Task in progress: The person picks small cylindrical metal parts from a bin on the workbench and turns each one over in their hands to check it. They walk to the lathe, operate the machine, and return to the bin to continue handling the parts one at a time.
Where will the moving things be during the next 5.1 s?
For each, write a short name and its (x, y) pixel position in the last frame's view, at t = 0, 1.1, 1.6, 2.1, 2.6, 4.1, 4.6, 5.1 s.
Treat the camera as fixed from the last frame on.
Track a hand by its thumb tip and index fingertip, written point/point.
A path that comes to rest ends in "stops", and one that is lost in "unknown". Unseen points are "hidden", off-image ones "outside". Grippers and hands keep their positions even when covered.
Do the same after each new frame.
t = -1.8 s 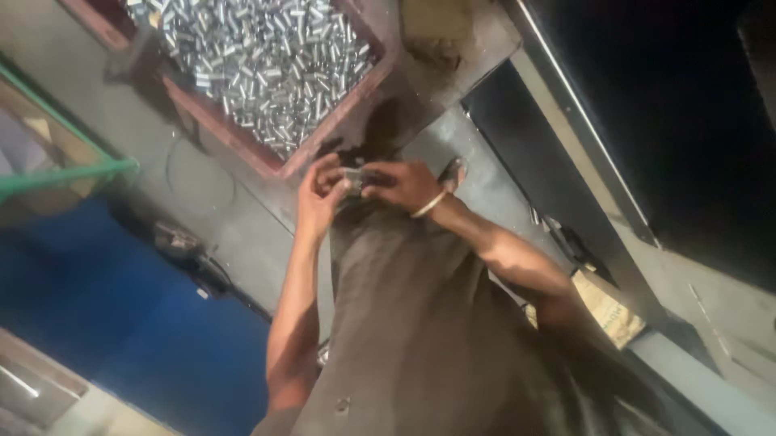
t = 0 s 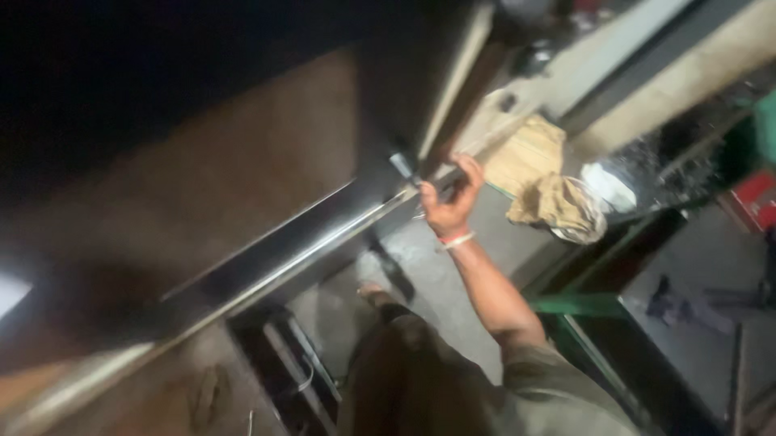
black sliding lathe door with handle: (206, 157) (197, 113) (43, 267) outside outside (132, 297) hidden hidden
left hand: (255, 383)/(246, 388) (324, 270)/(311, 264) (291, 273)/(276, 273) (190, 346)/(171, 349) (127, 390)/(114, 394) unknown
right hand: (423, 179)/(456, 155) (363, 238)/(374, 225) (255, 58)/(254, 78) outside (184, 104)/(179, 101) (405, 288)/(398, 286) (675, 351)/(662, 336) (596, 361)/(583, 351)

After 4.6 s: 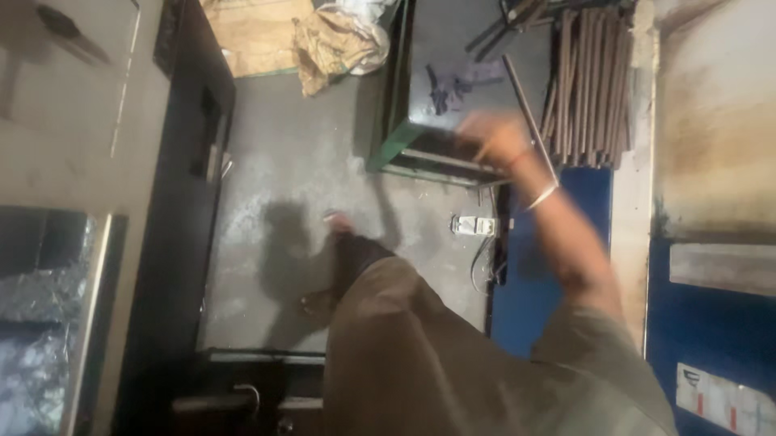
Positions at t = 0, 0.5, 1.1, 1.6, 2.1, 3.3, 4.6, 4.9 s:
long rusty metal rod: (529, 119) (529, 119) (529, 119) (531, 122) (590, 87) (612, 57) (23, 292) outside
small cylindrical metal part: hidden hidden hidden (399, 254) (423, 232) (404, 244) hidden hidden
right hand: (483, 130)/(468, 125) (437, 194)/(424, 192) (488, 213)/(479, 217) (545, 203)/(548, 200) (590, 163)/(605, 155) (658, 54)/(660, 53) (5, 322)/outside outside

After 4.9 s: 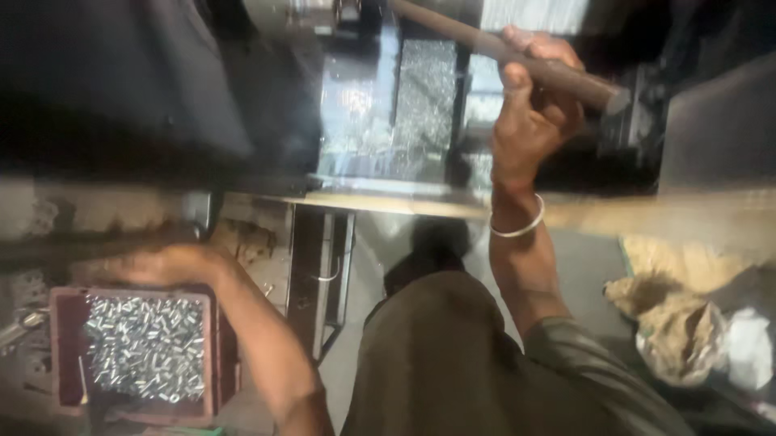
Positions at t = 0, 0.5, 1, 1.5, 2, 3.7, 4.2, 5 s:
long rusty metal rod: (507, 52) (489, 17) outside outside outside hidden hidden hidden
left hand: (117, 248)/(81, 268) (131, 273)/(103, 307) (136, 273)/(116, 297) (133, 273)/(117, 298) (132, 273)/(118, 286) unknown
right hand: (510, 71)/(533, 52) (505, 7)/outside outside outside outside (716, 322)/(731, 326) outside (497, 345)/(500, 337)

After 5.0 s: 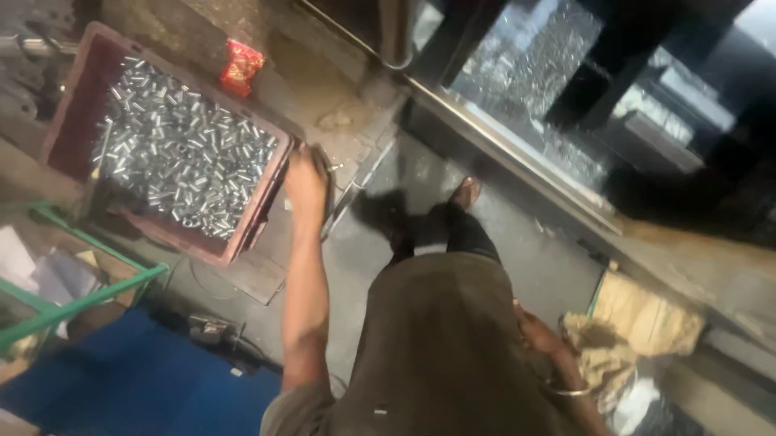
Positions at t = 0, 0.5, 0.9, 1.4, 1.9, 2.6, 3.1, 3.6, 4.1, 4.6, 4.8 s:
black sliding lathe door with handle: (364, 18) (364, 18) (364, 18) (364, 18) (364, 18) outside outside outside (692, 82) (643, 51) (643, 51)
small cylindrical metal part: hidden hidden (322, 141) (322, 141) (322, 141) (322, 141) (322, 141) (322, 141) (322, 141) (322, 141) (321, 172)
left hand: (320, 164)/(315, 160) (324, 141)/(311, 129) (350, 10)/(328, 38) (328, 19)/(321, 20) (324, 24)/(316, 25) (316, 15)/(288, 29) (491, 80)/(473, 84) (695, 237)/(664, 228) (775, 286)/outside (367, 126)/(357, 112) (332, 120)/(325, 112)
right hand: (510, 316)/(512, 310) (540, 247)/(531, 233) outside outside outside (576, 82)/(575, 74) (597, 280)/(597, 276) outside (561, 336)/(558, 317) (506, 252)/(509, 248) (471, 213)/(475, 206)

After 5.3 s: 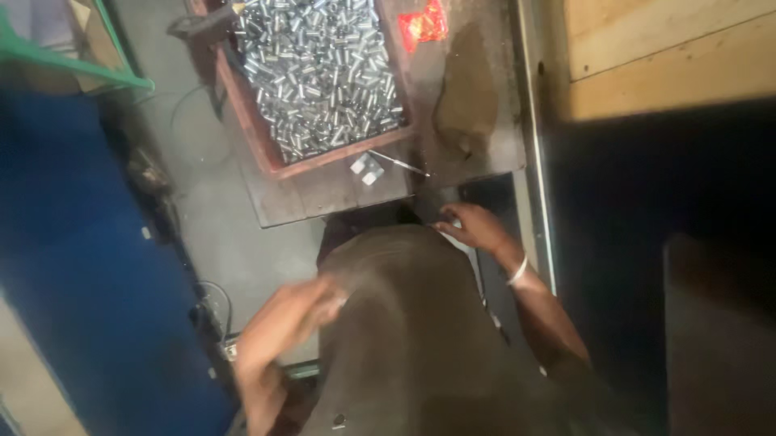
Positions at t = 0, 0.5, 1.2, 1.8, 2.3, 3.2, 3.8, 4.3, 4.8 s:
thin steel gauge tool: (399, 162) (390, 160) (329, 221) (330, 238) (338, 271) (343, 306) (346, 313) (353, 285) (332, 262)
small cylindrical metal part: (341, 297) (300, 230) (303, 215) (307, 237) (320, 274) (325, 318) (324, 330) (298, 286) (272, 244)
left hand: (327, 314)/(336, 299) (290, 237)/(292, 227) (303, 218)/(310, 208) (304, 241)/(315, 231) (307, 274)/(329, 260) (311, 323)/(326, 332) (306, 335)/(327, 341) (322, 303)/(313, 294) (288, 246)/(283, 230)
right hand: (438, 227)/(444, 212) (408, 181)/(406, 168) (352, 234)/(344, 217) (345, 250)/(336, 234) (359, 274)/(349, 263) (362, 313)/(359, 304) (374, 318)/(371, 304) (392, 276)/(390, 271) (340, 268)/(342, 253)

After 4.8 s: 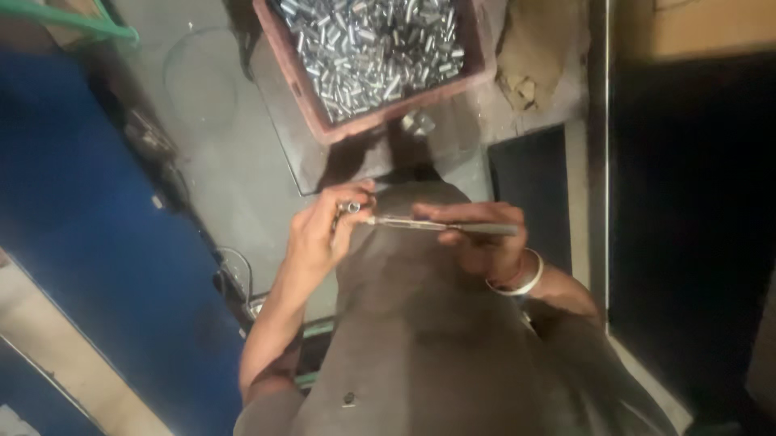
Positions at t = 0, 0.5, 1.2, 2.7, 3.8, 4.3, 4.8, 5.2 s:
thin steel gauge tool: (439, 225) (428, 229) hidden hidden (459, 104) stops
small cylindrical metal part: (352, 207) (368, 213) (341, 188) (396, 176) (385, 223) (389, 225) (393, 217) (392, 215)
left hand: (365, 208)/(362, 191) (368, 210)/(368, 196) (344, 194)/(342, 179) (393, 188)/(392, 165) (394, 223)/(384, 206) (401, 229)/(391, 213) (402, 227)/(393, 207) (403, 226)/(392, 206)
right hand: (436, 230)/(436, 214) (424, 236)/(425, 222) (439, 148)/(428, 132) (418, 189)/(416, 168) (399, 210)/(397, 201) (405, 213)/(404, 204) (411, 212)/(410, 202) (409, 216)/(411, 201)

